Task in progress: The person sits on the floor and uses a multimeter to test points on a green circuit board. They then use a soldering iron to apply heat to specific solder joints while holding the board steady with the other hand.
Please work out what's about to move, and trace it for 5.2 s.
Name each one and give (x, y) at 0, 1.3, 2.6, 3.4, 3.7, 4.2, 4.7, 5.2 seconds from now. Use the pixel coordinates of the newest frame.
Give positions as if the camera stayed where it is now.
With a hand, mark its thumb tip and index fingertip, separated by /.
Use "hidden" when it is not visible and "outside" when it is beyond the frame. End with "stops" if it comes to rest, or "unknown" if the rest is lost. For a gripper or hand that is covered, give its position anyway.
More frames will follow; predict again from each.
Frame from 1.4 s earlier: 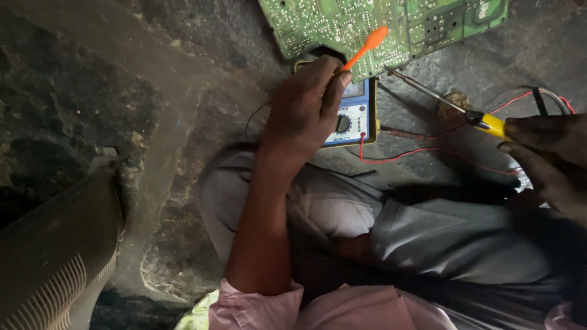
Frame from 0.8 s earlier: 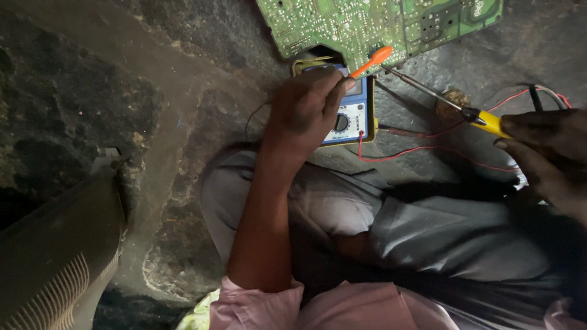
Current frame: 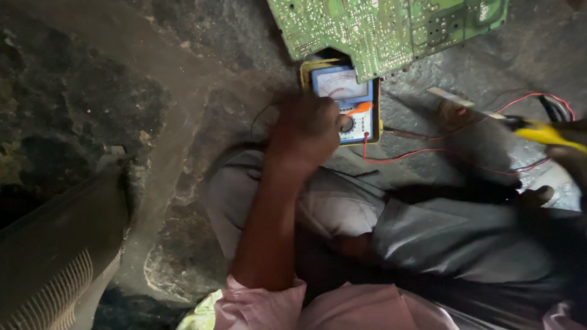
orange toothbrush: (349, 113) (350, 47) stops
yellow-handled soldering iron: (514, 124) (461, 143) (450, 145) (431, 151) (426, 151) (433, 147) (435, 146) (441, 144)
left hand: (353, 107)/(342, 109) (362, 71)/(343, 80) (360, 74)/(349, 77) (362, 72)/(348, 83) stops
right hand: (517, 154)/(503, 136) (486, 178)/(497, 164) (468, 179)/(484, 162) (444, 186)/(458, 174) (439, 187)/(454, 172) (444, 185)/(457, 170) (449, 182)/(458, 163) (457, 176)/(464, 161)

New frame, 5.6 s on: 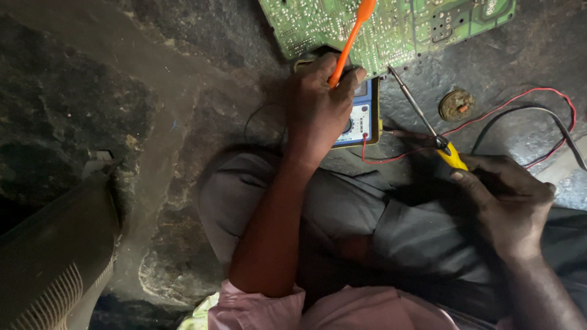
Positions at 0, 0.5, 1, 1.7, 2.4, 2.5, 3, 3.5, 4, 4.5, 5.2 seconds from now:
yellow-handled soldering iron: (441, 142) (441, 144) (439, 144) (438, 144) (438, 144) (439, 143) (439, 143) (439, 143) (446, 137) (449, 135) (482, 107)
right hand: (459, 176)/(468, 162) (457, 177)/(466, 162) (456, 177)/(466, 161) (454, 178)/(462, 162) (453, 177)/(462, 160) (454, 176)/(462, 158) (456, 176)/(464, 157) (456, 175)/(462, 157) (465, 170)/(470, 150) (473, 167)/(478, 147) (512, 126)/(511, 106)

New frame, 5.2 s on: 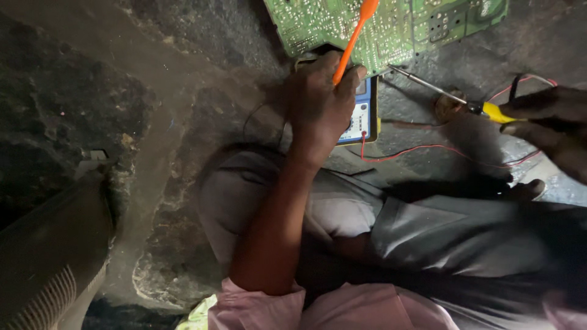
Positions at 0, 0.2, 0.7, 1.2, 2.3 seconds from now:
orange toothbrush: (352, 43) (352, 42) (351, 42) (348, 49) (366, 75)
yellow-handled soldering iron: (475, 107) (483, 92) (489, 83) (490, 78) (478, 85)
left hand: (361, 68)/(344, 79) (361, 68)/(345, 78) (359, 69)/(344, 82) (350, 71)/(345, 73) (356, 91)/(349, 88)
right hand: (504, 125)/(502, 106) (500, 105)/(495, 87) (495, 92)/(482, 75) (499, 80)/(497, 62) (493, 88)/(491, 74)

